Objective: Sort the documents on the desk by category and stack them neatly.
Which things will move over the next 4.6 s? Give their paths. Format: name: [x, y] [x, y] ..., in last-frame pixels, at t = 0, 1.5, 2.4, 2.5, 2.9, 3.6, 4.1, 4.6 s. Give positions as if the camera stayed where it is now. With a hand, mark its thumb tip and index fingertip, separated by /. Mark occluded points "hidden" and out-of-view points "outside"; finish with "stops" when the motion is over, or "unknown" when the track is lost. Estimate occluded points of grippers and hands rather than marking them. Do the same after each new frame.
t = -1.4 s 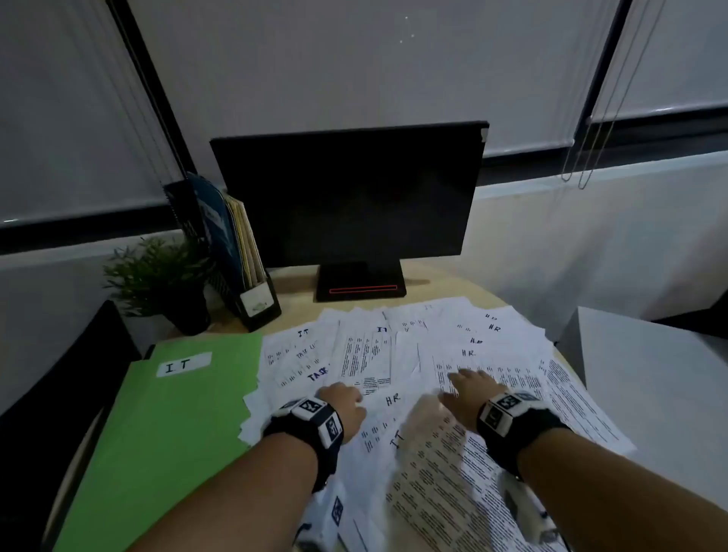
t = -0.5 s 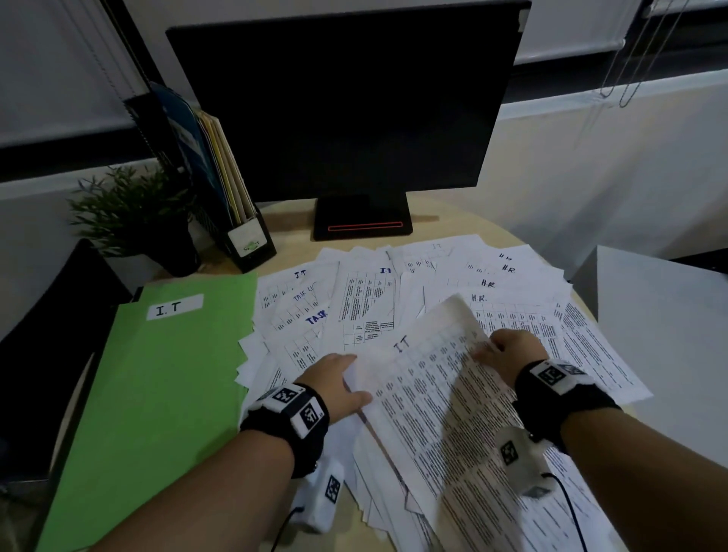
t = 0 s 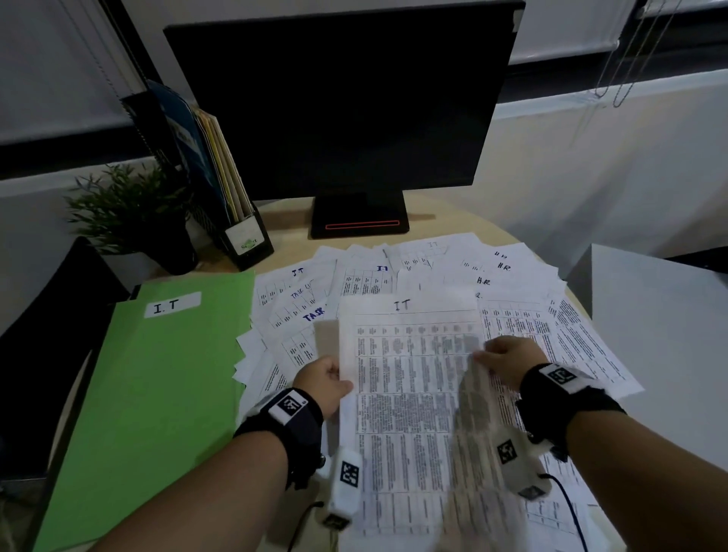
printed sheet marked IT: [415, 421] [378, 418] hidden hidden hidden hidden hidden hidden
printed sheet marked HR: hidden hidden [409, 410] [402, 404] [384, 398] [343, 390] hidden hidden
printed sheet marked HR: hidden hidden [494, 379] [491, 367] [496, 275] [421, 405] [410, 405] [409, 406]
bunch of printed sheets marked HR: [518, 321] [518, 321] [518, 321] [518, 321] [518, 321] [518, 321] [505, 328] [500, 320]
left hand: [349, 386]/[350, 380] [308, 362]/[291, 343] [349, 400]/[346, 385] [342, 399]/[341, 385] [319, 395]/[320, 382] [358, 374]/[349, 372] [351, 393]/[342, 372] [350, 393]/[342, 372]
right hand: [473, 352]/[480, 359] [567, 253]/[572, 260] [500, 370]/[514, 374] [500, 356]/[518, 366] [579, 241]/[570, 216] [479, 353]/[475, 356] [524, 365]/[535, 364] [496, 357]/[521, 349]

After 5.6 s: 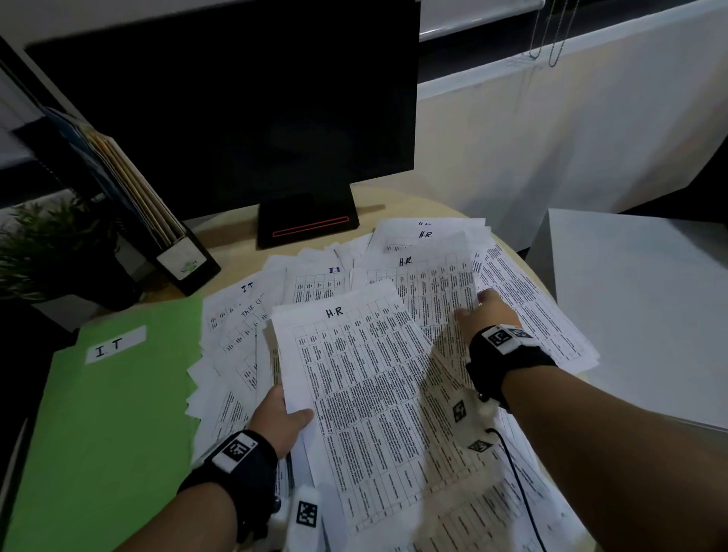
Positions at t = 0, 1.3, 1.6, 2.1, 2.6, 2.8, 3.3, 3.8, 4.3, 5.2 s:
bunch of printed sheets marked HR: [438, 307] [441, 240] [450, 155] [386, 398] [383, 411] [385, 411] [379, 412] [374, 423] [373, 429] [372, 492]
bunch of printed sheets marked HR: hidden hidden [496, 359] [496, 359] [475, 302] [480, 309] [476, 281] [426, 199] [405, 228] [388, 346]
left hand: [309, 409]/[300, 388] [307, 413]/[298, 390] [305, 409]/[298, 388] [286, 388]/[296, 391] [313, 401]/[300, 379] [311, 401]/[300, 382] [301, 402]/[275, 360] [299, 387]/[308, 377] [300, 381]/[307, 380] [317, 401]/[304, 386]
right hand: [464, 309]/[474, 303] [495, 242]/[498, 251] [502, 159]/[510, 155] [431, 348]/[435, 348] [494, 332]/[520, 310] [499, 344]/[556, 321] [514, 297]/[526, 291] [500, 224]/[505, 218] [474, 250]/[483, 238] [465, 358]/[454, 358]

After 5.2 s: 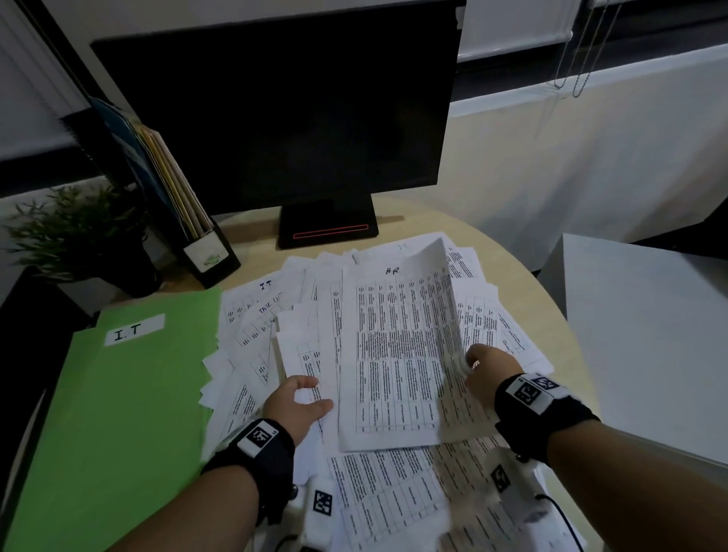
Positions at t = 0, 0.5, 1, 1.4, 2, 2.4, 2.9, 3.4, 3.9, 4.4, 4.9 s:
bunch of printed sheets marked HR: [404, 353] [382, 394] [376, 395] [377, 394] [378, 393] [378, 398] [325, 402] hidden hidden hidden hidden
printed sheet marked HR: [483, 321] [483, 321] [465, 338] [468, 338] [464, 327] [500, 271] [417, 356] [380, 398] stops
bunch of printed sheets marked HR: hidden hidden hidden hidden hidden hidden hidden [463, 332] [461, 329] [452, 330] [433, 324]
left hand: [330, 402]/[317, 385] [313, 401]/[311, 385] [323, 403]/[308, 387] [323, 404]/[308, 386] [323, 402]/[308, 386] [320, 402]/[314, 383] [305, 365]/[281, 357] [319, 406]/[298, 374] [321, 405]/[302, 376] [321, 404]/[303, 375] [318, 405]/[294, 373]
right hand: [477, 371]/[466, 370] [457, 389]/[473, 398] [474, 357]/[496, 361] [499, 341]/[500, 341] [500, 336]/[504, 330] [575, 273]/[566, 257] [487, 334]/[483, 325] [487, 350]/[505, 340] [489, 349]/[495, 343] [494, 343]/[489, 346] [459, 344]/[461, 335]

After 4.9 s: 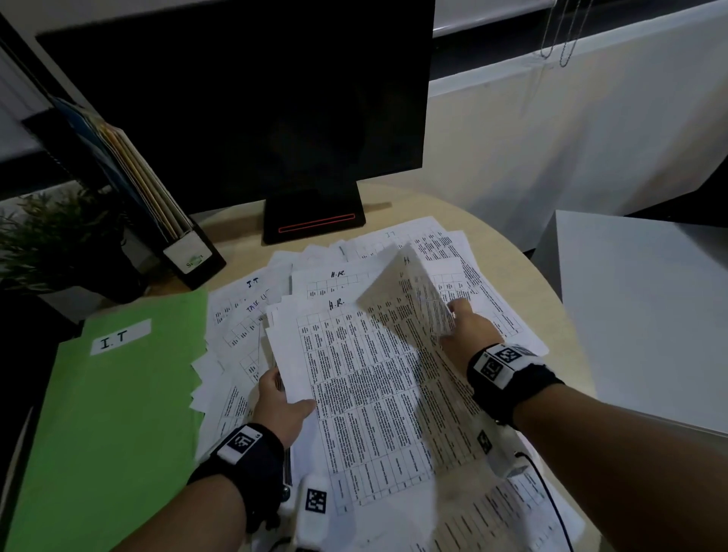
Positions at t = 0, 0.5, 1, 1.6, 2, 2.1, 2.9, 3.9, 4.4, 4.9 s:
printed sheet marked HR: [370, 393] [352, 388] stops
bunch of printed sheets marked HR: [423, 313] [411, 309] [404, 304] [375, 323] [406, 307] [401, 308] [396, 307] [407, 303] [389, 306] [403, 304]
left hand: [311, 402]/[285, 371] [294, 399]/[267, 371] stops
right hand: [450, 331]/[452, 322] [439, 340]/[451, 344] [444, 343]/[449, 337] [410, 360]/[401, 345] [435, 339]/[449, 340] [432, 345]/[445, 344] [432, 338]/[438, 338] [434, 339]/[435, 327] [422, 339]/[434, 344] [424, 358]/[444, 341]

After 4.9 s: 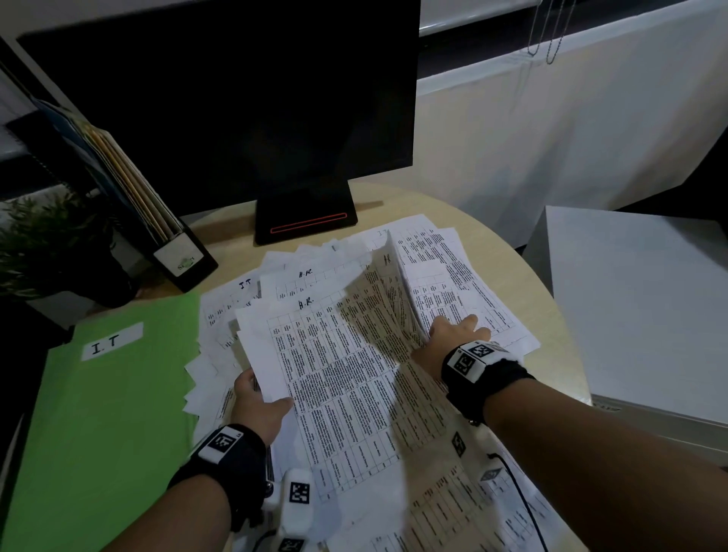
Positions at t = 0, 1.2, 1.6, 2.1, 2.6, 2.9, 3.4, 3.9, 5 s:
printed sheet marked HR: [347, 387] [347, 391] [347, 389] [347, 389] [346, 393] [347, 390] [347, 398] [342, 432] hidden
bunch of printed sheets marked HR: [396, 302] [382, 300] [398, 298] [403, 304] [362, 317] [396, 302] [413, 258] [379, 244] [346, 397]
printed sheets marked HR: hidden hidden hidden hidden [447, 323] hidden hidden hidden [448, 358]
left hand: [288, 401]/[261, 373] [288, 400]/[257, 369] [289, 401]/[261, 371] [288, 401]/[260, 370] [289, 399]/[263, 369] [289, 401]/[260, 370] [284, 408]/[258, 375] [269, 384]/[268, 387] [291, 405]/[272, 389]
right hand: [417, 355]/[437, 338] [421, 347]/[410, 317] [443, 354]/[435, 334] [441, 350]/[443, 332] [404, 358]/[395, 342] [431, 325]/[421, 302] [481, 254]/[475, 257] [448, 242]/[450, 243] [438, 372]/[479, 365]

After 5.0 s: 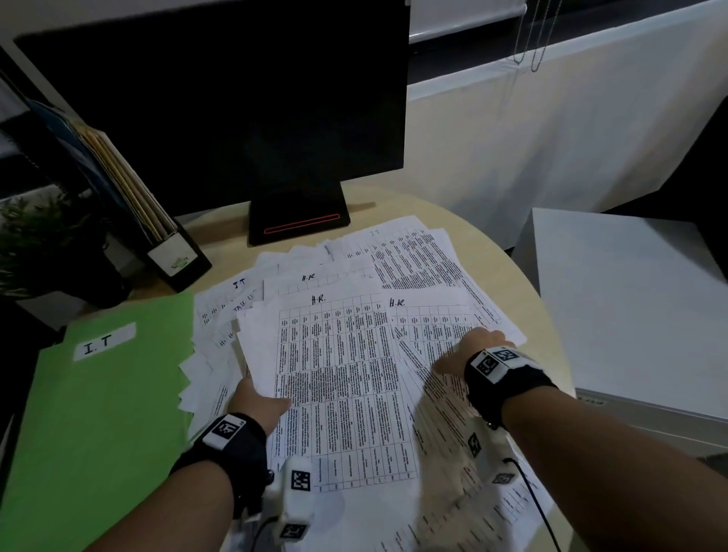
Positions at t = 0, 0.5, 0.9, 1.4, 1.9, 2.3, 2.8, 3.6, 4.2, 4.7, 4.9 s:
printed sheets marked HR: [438, 353] [431, 354] [427, 343] [416, 344] [425, 341] [428, 344] [429, 345] [427, 343] [406, 337] [426, 340] [428, 342]
right hand: [429, 366]/[468, 359] [429, 358]/[459, 351] [441, 343]/[452, 343] [437, 358]/[436, 352] [445, 357]/[461, 341] [431, 370]/[472, 338] [434, 374]/[465, 357] [448, 347]/[456, 337] [422, 346]/[430, 345] [432, 349]/[459, 339] [441, 354]/[458, 338]

